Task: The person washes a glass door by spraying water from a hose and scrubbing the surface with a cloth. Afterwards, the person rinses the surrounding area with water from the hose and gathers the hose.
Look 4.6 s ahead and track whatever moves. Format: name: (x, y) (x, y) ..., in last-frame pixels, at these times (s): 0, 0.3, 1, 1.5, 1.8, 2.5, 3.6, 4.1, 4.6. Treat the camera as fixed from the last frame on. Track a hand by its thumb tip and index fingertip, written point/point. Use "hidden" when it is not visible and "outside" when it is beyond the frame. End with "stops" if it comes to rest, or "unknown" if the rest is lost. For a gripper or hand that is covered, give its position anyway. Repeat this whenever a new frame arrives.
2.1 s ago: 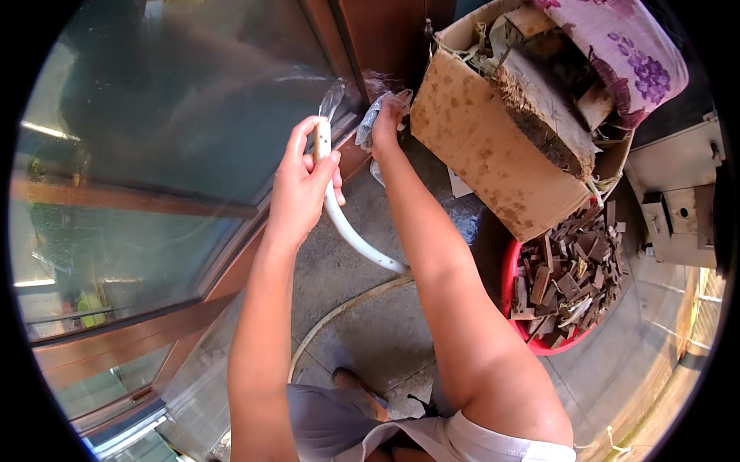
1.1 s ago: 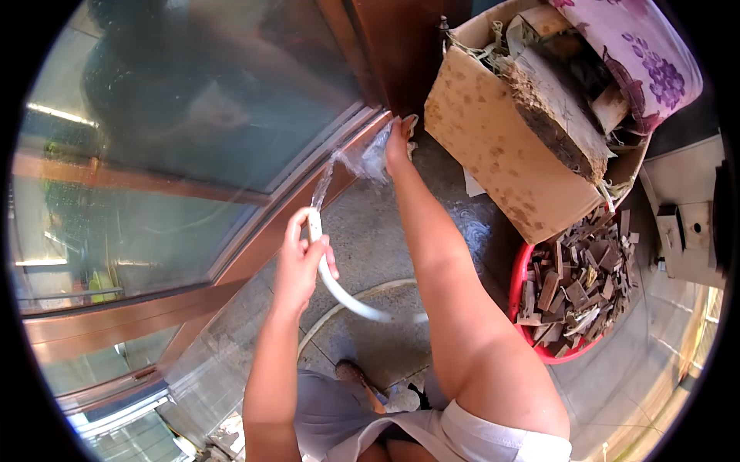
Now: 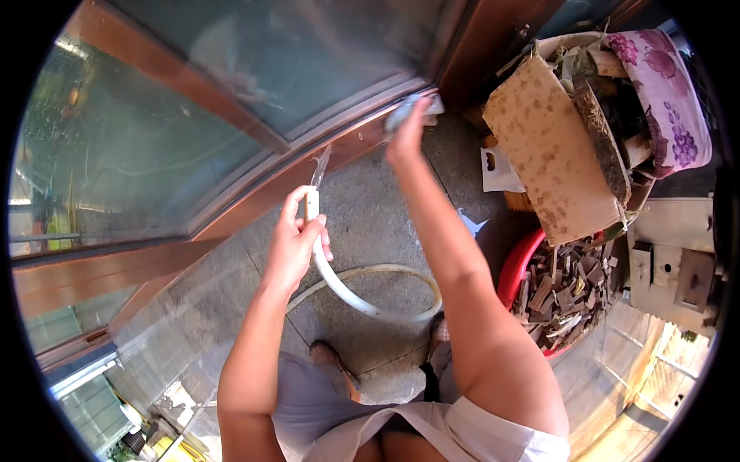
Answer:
white water hose: (332, 281) (341, 270) (310, 290) (290, 323) (267, 343) (255, 382) (246, 395) (251, 397) (254, 397)
grey-white cleaning cloth: (413, 111) (382, 110) outside (306, 149) (133, 107) (179, 126) (33, 205) (301, 158) (228, 207)
left hand: (324, 217)/(316, 190) (334, 206)/(325, 178) (291, 217)/(282, 186) (251, 245)/(240, 213) (218, 274)/(205, 244) (188, 318)/(174, 295) (175, 331)/(163, 312) (189, 331)/(178, 311) (199, 327)/(185, 306)
right hand: (426, 99)/(419, 101) (354, 117)/(379, 97) (251, 39)/(262, 16) (339, 155)/(316, 153) (187, 133)/(154, 145) (214, 148)/(197, 149) (66, 251)/(58, 244) (329, 165)/(310, 164) (254, 226)/(235, 222)

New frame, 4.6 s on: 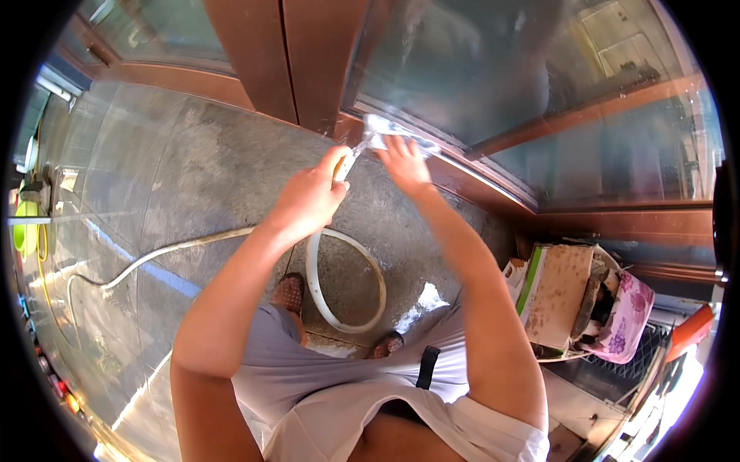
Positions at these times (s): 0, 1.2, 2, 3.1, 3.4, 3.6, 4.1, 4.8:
white water hose: (314, 285) (349, 263) (400, 254) (397, 254) (379, 253) (373, 255) (326, 257) (295, 272)
grey-white cleaning cloth: (393, 133) (367, 128) (469, 194) (536, 222) (455, 185) (404, 159) (435, 179) (350, 102)
left hand: (344, 185)/(345, 156) (393, 187)/(397, 166) (433, 210)/(437, 191) (422, 215)/(424, 196) (405, 204)/(405, 185) (399, 203)/(399, 182) (342, 178)/(339, 157) (297, 171)/(291, 149)
right hand: (393, 164)/(383, 146) (369, 153)/(363, 144) (477, 192)/(470, 189) (543, 222)/(539, 220) (468, 186)/(454, 179) (434, 155)/(423, 139) (466, 165)/(455, 148) (379, 89)/(361, 74)

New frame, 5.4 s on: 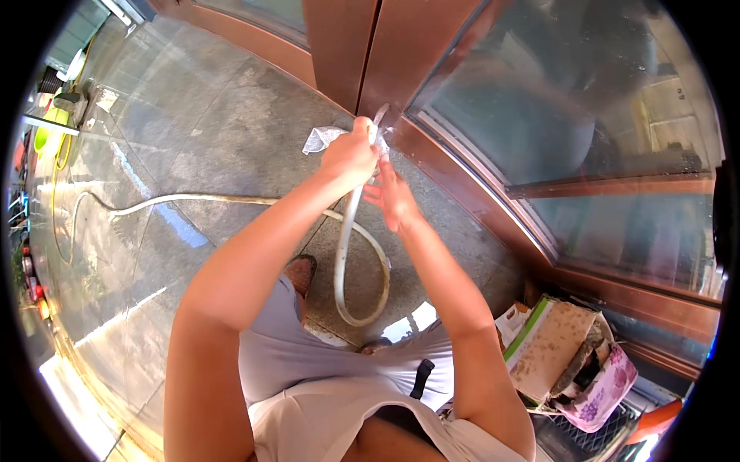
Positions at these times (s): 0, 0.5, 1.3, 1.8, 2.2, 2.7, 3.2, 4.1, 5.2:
white water hose: (342, 254) (382, 226) (427, 112) (401, 112) (375, 75) (326, 73) (351, 9) (321, 21) (301, 24)
grey-white cleaning cloth: (327, 140) (342, 143) (357, 119) (375, 94) (333, 22) (349, 96) outside (272, 31) (312, 71)
left hand: (373, 147)/(366, 131) (359, 111)/(356, 113) (345, 129)/(344, 114) (391, 98)/(375, 78) (332, 21)/(315, 12) (324, 76)/(330, 76) outside (266, 29)/(255, 28) (304, 62)/(296, 64)
right hand: (385, 154)/(374, 159) (369, 141)/(361, 144) (418, 125)/(431, 106) (394, 125)/(406, 105) (371, 89)/(384, 65) (336, 88)/(332, 62) (349, 27)/(352, 3) (329, 33)/(298, 18) (324, 33)/(298, 22)

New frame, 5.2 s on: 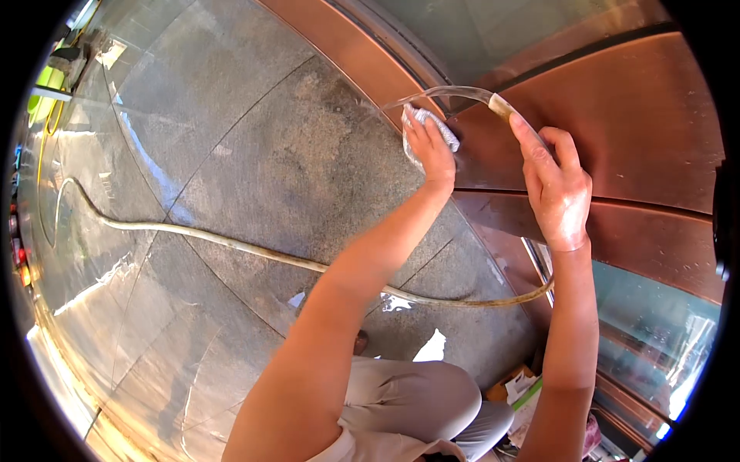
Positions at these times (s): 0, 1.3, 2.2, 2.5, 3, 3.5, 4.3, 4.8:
white water hose: (509, 115) (592, 236) (570, 328) (547, 325) (545, 324) (547, 331) (615, 458) hidden
grey-white cleaning cloth: (430, 133) (551, 138) (515, 237) (488, 227) (449, 238) (450, 193) (455, 340) (141, 380)
left hand: (423, 116)/(402, 105) (600, 169)/(597, 116) (497, 207)/(487, 206) (480, 199)/(492, 198) (457, 265)/(462, 235) (452, 182)/(452, 172) (441, 337)/(431, 305) (119, 368)/(113, 334)
right hand: (534, 156)/(516, 121) (588, 277)/(598, 250) (560, 348)/(570, 334) (538, 346)/(548, 332) (537, 346)/(548, 331) (537, 351)/(548, 338) unknown

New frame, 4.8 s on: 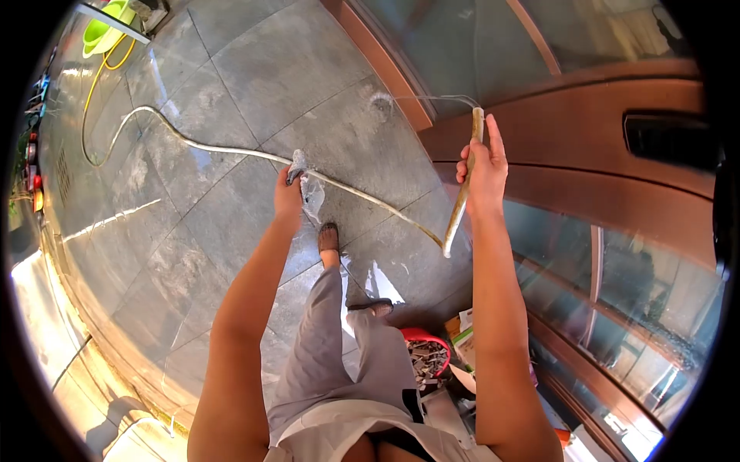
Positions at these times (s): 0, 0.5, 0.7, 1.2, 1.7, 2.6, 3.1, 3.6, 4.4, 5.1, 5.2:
white water hose: (462, 196) (451, 147) (450, 128) (432, 84) (412, 76) (384, 43) (376, 43) (381, 41) (395, 34) outside outside
grey-white cleaning cloth: (306, 185) (304, 168) (335, 139) (398, 94) (408, 86) (371, 40) (364, 48) (357, 23) (405, 47) outside outside
left hand: (300, 177)/(298, 167) (297, 156)/(295, 150) (329, 128)/(326, 125) (390, 83)/(390, 88) (407, 81)/(399, 82) (384, 40)/(374, 36) (362, 40)/(367, 48) (343, 16)/(352, 18) (408, 35)/(403, 45) outside outside
right hand: (475, 143)/(486, 118) (461, 104)/(472, 88) (454, 95)/(461, 82) (430, 85)/(436, 74) (409, 79)/(417, 71) (380, 45)/(388, 39) (373, 44)/(381, 38) (378, 42)/(386, 37) (392, 36)/(402, 30) outside outside

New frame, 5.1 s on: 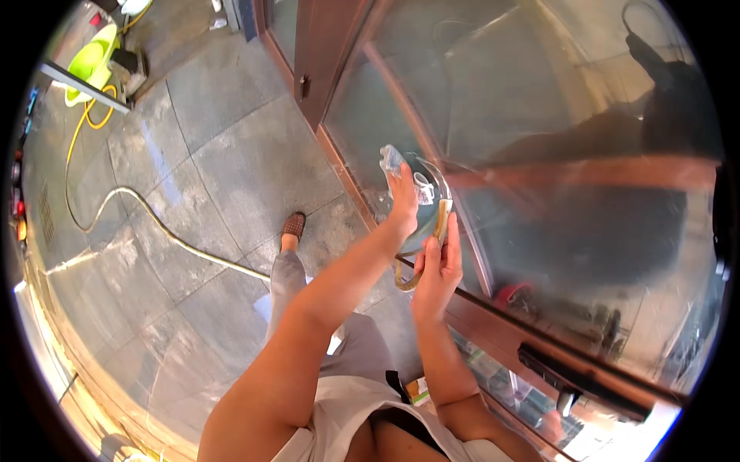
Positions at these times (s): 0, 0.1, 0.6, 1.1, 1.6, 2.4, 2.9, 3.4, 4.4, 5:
white water hose: (439, 231) (460, 257) (566, 366) (572, 330) (607, 286) (570, 415) (514, 374) (476, 418) outside outside
grey-white cleaning cloth: (402, 173) (419, 186) (640, 215) (621, 158) hidden hidden (536, 253) (514, 305) (617, 440) (567, 409)
left hand: (401, 161)/(391, 163) (421, 176)/(408, 173) (667, 249)/(637, 178) (560, 209)/(616, 243) unknown
right hand: (432, 242)/(450, 218) (453, 269)/(472, 243) (559, 378)/(582, 348) (563, 349)/(588, 309) (601, 311)/(626, 249) (649, 377)/(658, 350) (524, 374)/(539, 356) (472, 421)/(492, 407) outside outside

